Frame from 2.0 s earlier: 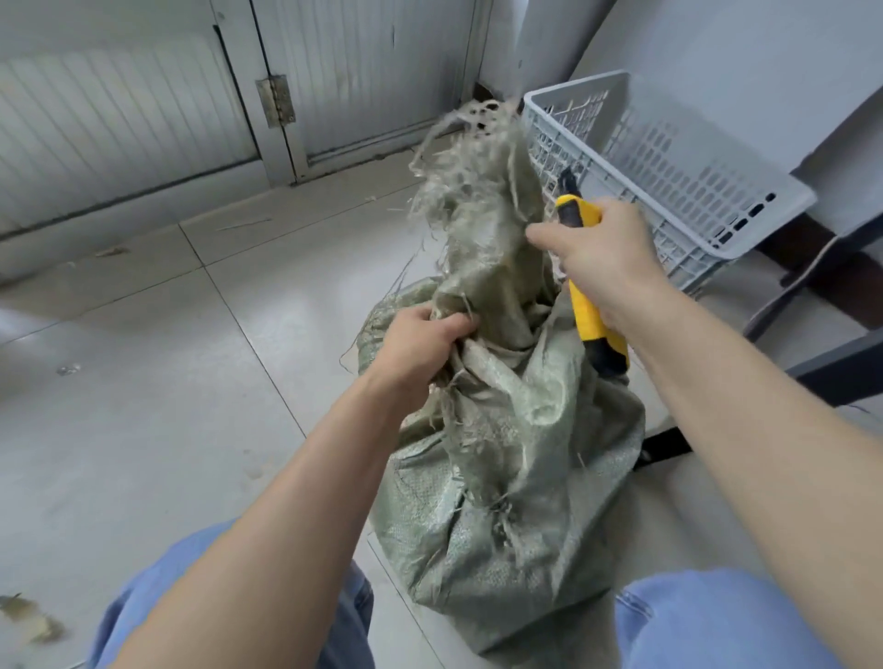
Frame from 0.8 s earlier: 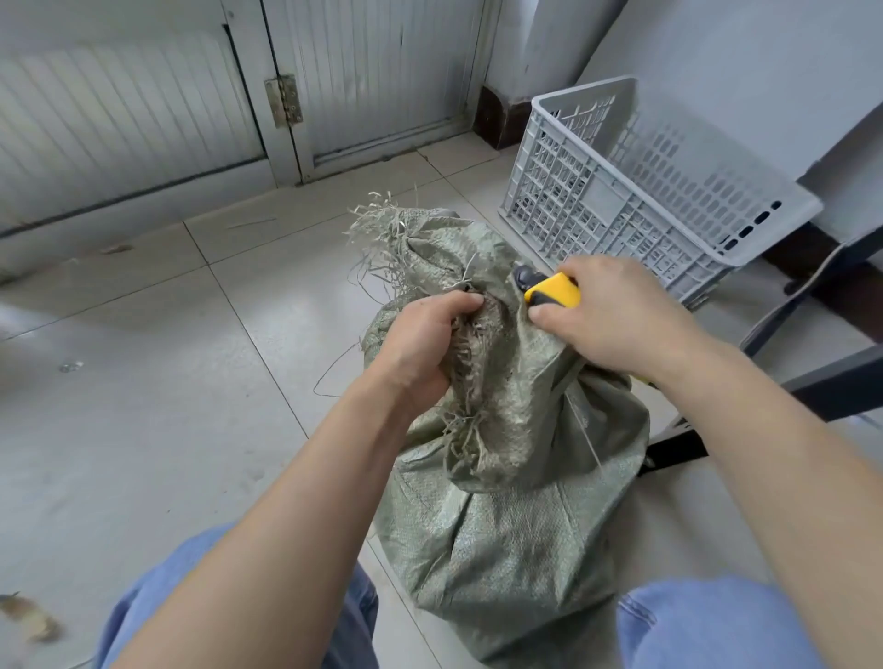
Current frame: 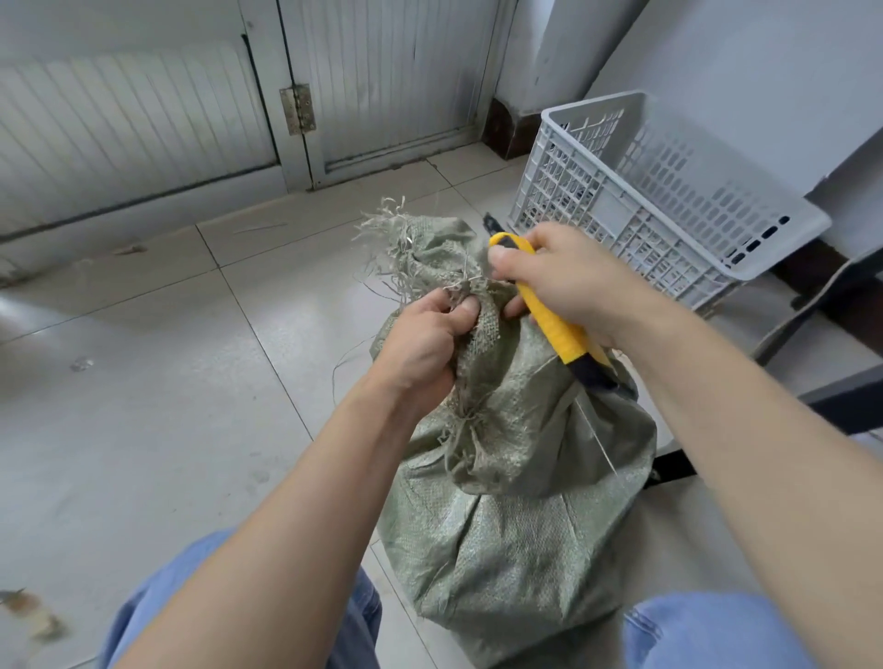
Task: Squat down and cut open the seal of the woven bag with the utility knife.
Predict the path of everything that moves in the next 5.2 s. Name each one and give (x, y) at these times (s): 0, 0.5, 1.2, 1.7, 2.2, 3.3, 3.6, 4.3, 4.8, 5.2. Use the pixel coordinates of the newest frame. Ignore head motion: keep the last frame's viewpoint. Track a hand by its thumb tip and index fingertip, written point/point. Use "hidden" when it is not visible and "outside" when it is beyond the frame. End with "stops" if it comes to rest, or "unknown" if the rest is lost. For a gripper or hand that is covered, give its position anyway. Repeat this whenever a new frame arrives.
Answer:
yellow and black utility knife: (555, 314) (568, 326) (542, 310) (579, 301) (574, 334) (600, 285) (586, 296) (574, 282) (545, 300) (548, 269)
left hand: (479, 306)/(495, 299) (475, 302)/(490, 291) (481, 308)/(491, 294) (497, 289)/(495, 298) (483, 289)/(472, 234) (483, 322)/(481, 332) (480, 316)/(482, 320) (447, 312)/(456, 316) (462, 309)/(471, 311) (472, 308)/(480, 310)
right hand: (481, 249)/(500, 268) (490, 300)/(514, 296) (482, 308)/(515, 284) (501, 287)/(542, 265) (497, 274)/(532, 295) (521, 245)/(564, 253) (495, 272)/(530, 277) (477, 259)/(514, 249) (470, 252)/(495, 254) (505, 239)/(512, 225)

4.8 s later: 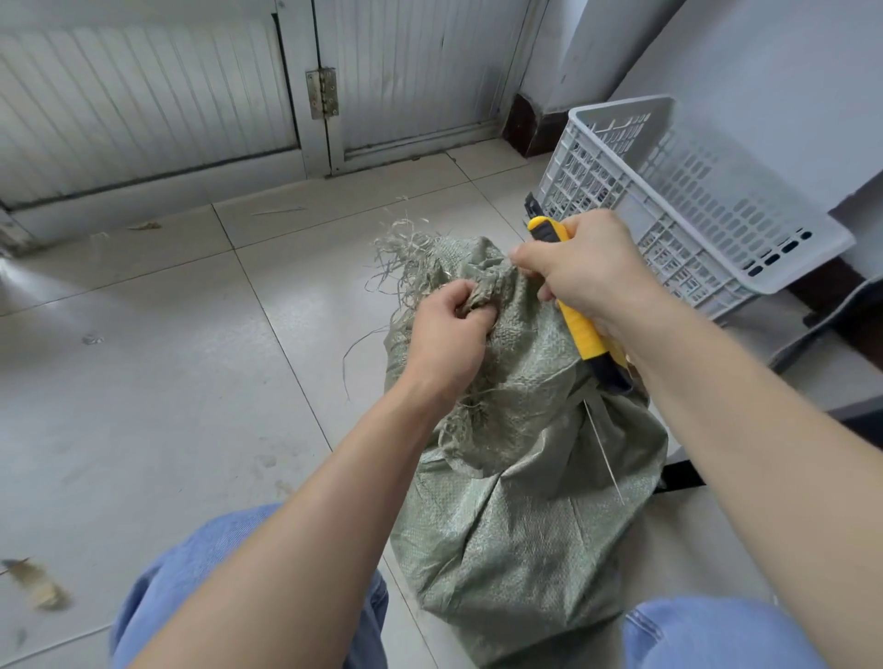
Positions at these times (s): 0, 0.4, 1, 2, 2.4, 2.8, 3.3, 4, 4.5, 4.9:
yellow and black utility knife: (577, 303) (582, 272) (589, 247) (576, 330) (605, 310) (587, 316) (602, 351) (588, 353) (581, 345) (601, 343)
left hand: (490, 307)/(500, 309) (499, 307)/(508, 309) (478, 342)/(497, 342) (507, 285)/(446, 254) (494, 325)/(506, 310) (522, 299)/(525, 301) (505, 287)/(524, 288) (500, 284)/(518, 284) (518, 279)/(513, 284) (528, 282)/(523, 281)
right hand: (504, 250)/(528, 254) (539, 239)/(548, 225) (533, 216)/(547, 206) (514, 309)/(529, 299) (511, 260)/(546, 268) (516, 260)/(532, 270) (520, 311)/(539, 318) (510, 304)/(529, 302) (517, 293)/(557, 292) (523, 294)/(565, 293)

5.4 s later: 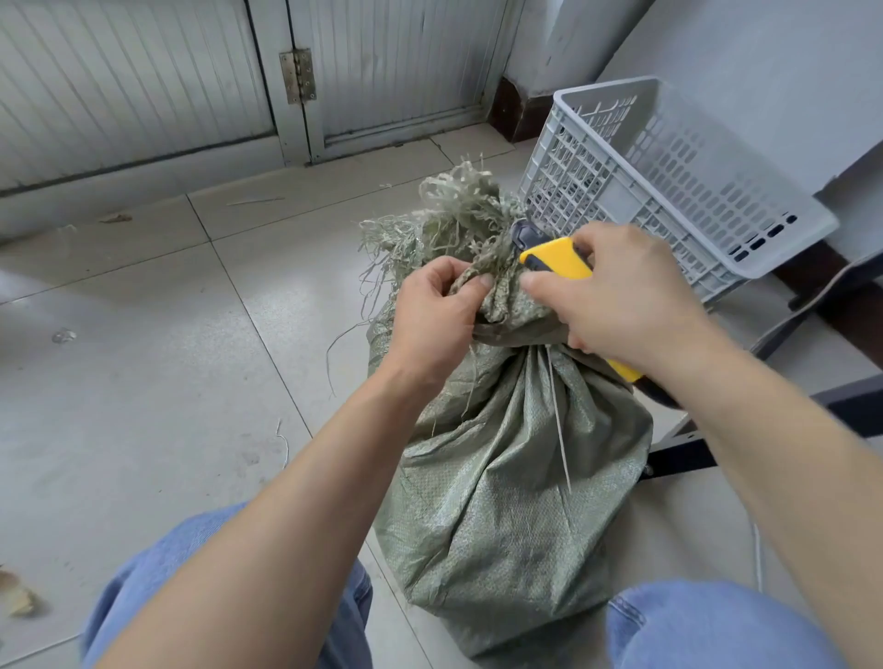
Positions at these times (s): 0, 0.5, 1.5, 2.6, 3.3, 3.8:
yellow and black utility knife: (590, 310) (626, 254) (588, 332) (609, 343) (584, 357) (587, 363)
left hand: (488, 275)/(488, 283) (516, 316)/(518, 319) (509, 299)/(494, 307) (498, 298)/(499, 293) (498, 312)/(484, 289) (489, 292)/(485, 283)
right hand: (521, 271)/(559, 283) (534, 211)/(560, 214) (507, 288)/(530, 296) (529, 298)/(557, 311) (510, 333)/(544, 343) (511, 343)/(547, 350)

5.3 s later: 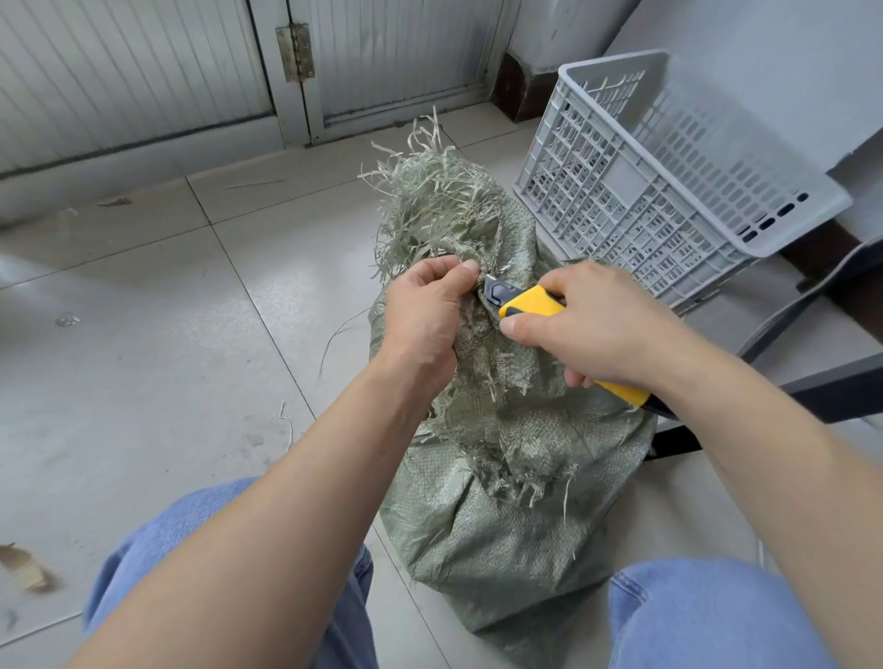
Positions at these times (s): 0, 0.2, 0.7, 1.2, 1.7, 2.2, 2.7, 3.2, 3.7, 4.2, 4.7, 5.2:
yellow and black utility knife: (579, 345) (576, 348) (576, 349) (575, 351) (567, 343) (588, 326) (565, 330) (562, 320) (547, 281) (560, 339) (611, 325) (567, 297)
left hand: (480, 267)/(467, 266) (479, 268)/(466, 267) (478, 269)/(467, 269) (483, 265)/(472, 265) (490, 268)/(504, 279) (501, 276)/(507, 274) (494, 293)/(480, 281) (504, 276)/(510, 293) (505, 261)/(498, 277) (492, 287)/(495, 309) (495, 295)/(486, 314) (505, 288)/(508, 299)
right hand: (504, 320)/(540, 330) (500, 323)/(540, 334) (502, 320)/(538, 333) (496, 289)/(517, 317) (496, 274)/(516, 308) (519, 248)/(531, 285) (499, 265)/(512, 293) (498, 258)/(515, 284) (498, 266)/(538, 281) (490, 273)/(505, 307) (543, 255)/(559, 288) (506, 264)/(515, 259)

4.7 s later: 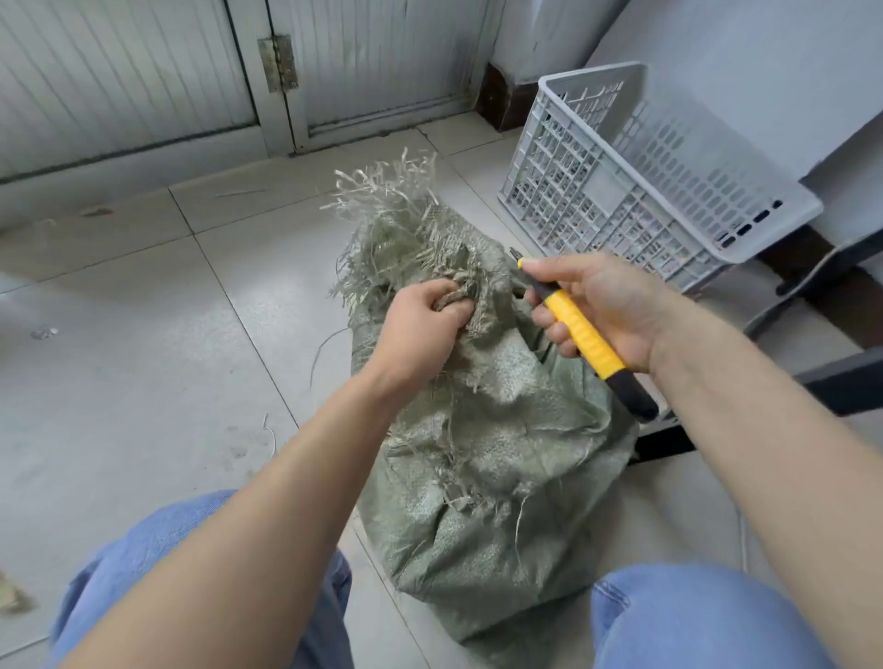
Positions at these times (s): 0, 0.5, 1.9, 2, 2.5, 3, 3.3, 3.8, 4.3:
yellow and black utility knife: (582, 335) (530, 311) (507, 314) (513, 336) (516, 326) (498, 316) (481, 313) (489, 317) (555, 300)
left hand: (470, 306)/(460, 325) (479, 299)/(481, 310) (455, 274)/(455, 281) (448, 270)/(451, 278) (461, 286)/(462, 287) (456, 283)/(459, 283) (462, 275)/(463, 265) (417, 281)/(419, 277) (311, 308)/(318, 299)
right hand: (515, 266)/(530, 298) (480, 276)/(488, 270) (468, 275)/(486, 269) (471, 298)/(495, 301) (466, 286)/(490, 299) (458, 293)/(482, 289) (467, 291)/(480, 282) (486, 295)/(502, 289) (519, 271)/(534, 261)

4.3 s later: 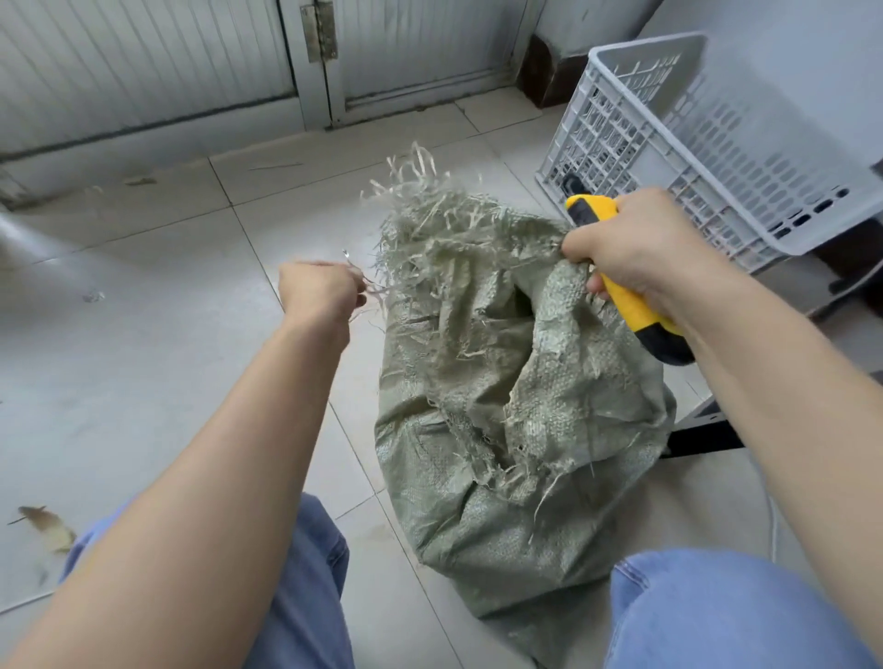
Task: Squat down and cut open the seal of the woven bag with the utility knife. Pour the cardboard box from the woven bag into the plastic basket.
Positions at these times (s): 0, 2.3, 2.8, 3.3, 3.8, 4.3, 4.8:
green woven bag: (513, 400) outside (628, 302) outside hidden hidden hidden
yellow and black utility knife: (628, 279) (755, 531) (684, 569) stops
left hand: (350, 282)/(359, 273) outside outside unknown
right hand: (567, 252)/(583, 242) (850, 494)/(876, 493) (624, 455)/(667, 411) outside/(843, 17) unknown

